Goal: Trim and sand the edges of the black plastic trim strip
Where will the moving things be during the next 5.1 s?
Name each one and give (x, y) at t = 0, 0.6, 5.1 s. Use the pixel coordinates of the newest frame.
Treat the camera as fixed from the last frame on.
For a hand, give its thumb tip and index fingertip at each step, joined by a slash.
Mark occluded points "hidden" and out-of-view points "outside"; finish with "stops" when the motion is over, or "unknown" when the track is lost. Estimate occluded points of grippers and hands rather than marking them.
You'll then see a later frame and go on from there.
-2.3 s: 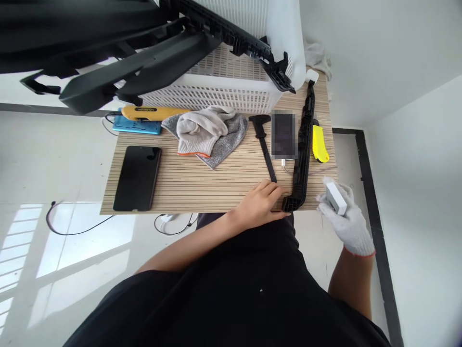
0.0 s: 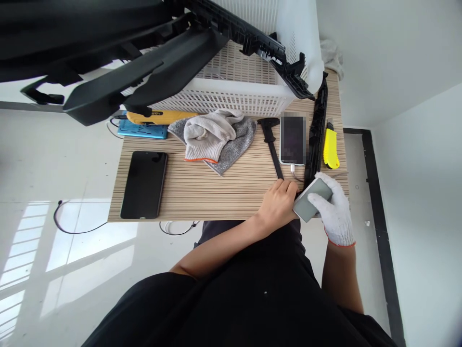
grey and white sanding block: (313, 199) (317, 193) (324, 177)
right hand: (315, 189)/(325, 172) (315, 189)/(322, 174) (330, 195)/(337, 184)

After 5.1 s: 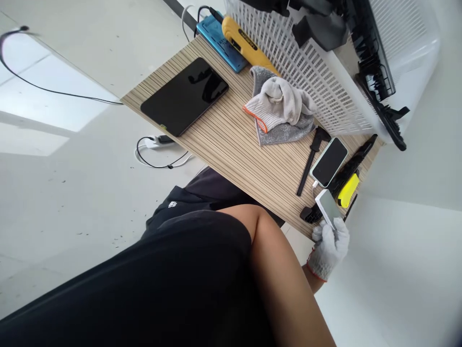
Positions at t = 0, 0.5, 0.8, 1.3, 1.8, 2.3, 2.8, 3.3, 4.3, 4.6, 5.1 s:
black plastic trim strip: (342, 179) (342, 179) (342, 179) (342, 179) (342, 179) (349, 179) (344, 178) (344, 180) (350, 189) (346, 187) (348, 181)
grey and white sanding block: (329, 209) (330, 211) (336, 213) (329, 219) (321, 224) (334, 222) (309, 219) (316, 219) (325, 220) (328, 235) (307, 215)
right hand: (326, 226)/(335, 221) (326, 225)/(333, 220) (332, 230)/(342, 225) (330, 235)/(336, 229) (332, 235)/(330, 226) (344, 228)/(353, 217) (323, 219)/(333, 210) (323, 221)/(334, 213) (326, 226)/(343, 218) (331, 239)/(333, 235) (322, 214)/(327, 202)

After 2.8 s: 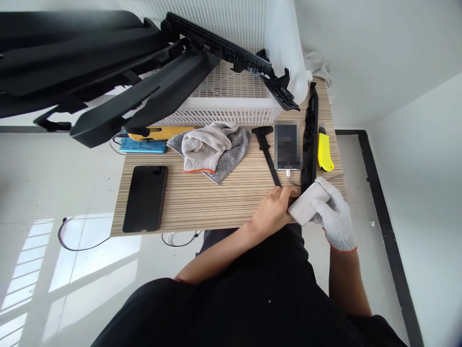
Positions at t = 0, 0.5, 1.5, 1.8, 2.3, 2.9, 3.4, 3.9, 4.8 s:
black plastic trim strip: (310, 145) (310, 147) (314, 155) (313, 153) (311, 148) (301, 150) stops
grey and white sanding block: (309, 202) (315, 198) (322, 193) (334, 205) (304, 201) (310, 201) (306, 196) (309, 201) (308, 201)
left hand: (299, 211)/(297, 196) (297, 212)/(293, 198) (294, 204)/(294, 173) (297, 215)/(294, 199) (291, 213)/(289, 197) (289, 211)/(290, 195) (288, 212)/(285, 194) (289, 211)/(288, 195) (289, 211)/(288, 196)
right hand: (319, 194)/(325, 177) (320, 196)/(328, 179) (324, 199)/(338, 178) (339, 207)/(339, 201) (314, 191)/(314, 175) (312, 197)/(312, 181) (309, 191)/(308, 175) (313, 193)/(313, 178) (320, 190)/(319, 182)

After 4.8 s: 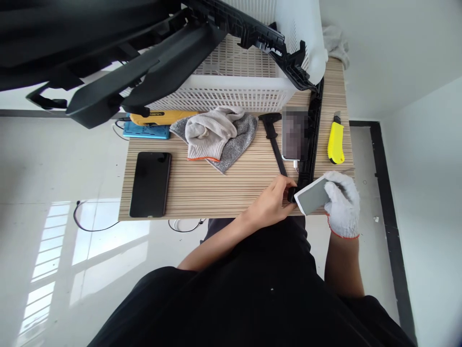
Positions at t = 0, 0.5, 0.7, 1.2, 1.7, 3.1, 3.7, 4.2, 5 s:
black plastic trim strip: (311, 140) (310, 140) (311, 141) (312, 140) (313, 139) (315, 137) (319, 134) stops
grey and white sanding block: (315, 195) (319, 193) (321, 192) (321, 193) hidden (339, 166) (323, 158) stops
left hand: (295, 203)/(295, 188) (296, 202)/(295, 188) (296, 204)/(295, 188) (295, 206)/(294, 188) (295, 207)/(295, 189) (305, 207)/(297, 187) (293, 155)/(300, 146) (278, 130)/(286, 112) (279, 124)/(286, 110)

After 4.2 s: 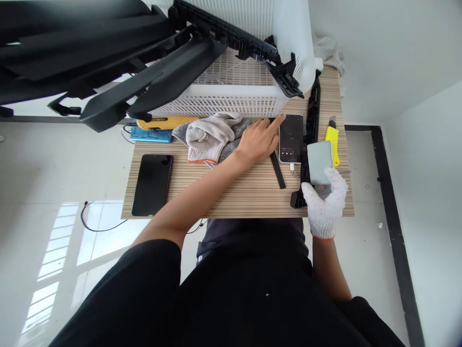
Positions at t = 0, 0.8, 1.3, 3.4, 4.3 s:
grey and white sanding block: (320, 163) (320, 162) (320, 163) hidden (315, 196)
left hand: (275, 134)/(282, 116) (275, 129)/(282, 115) (274, 131)/(282, 115) (286, 162)/(288, 144) (298, 209)/(301, 194)

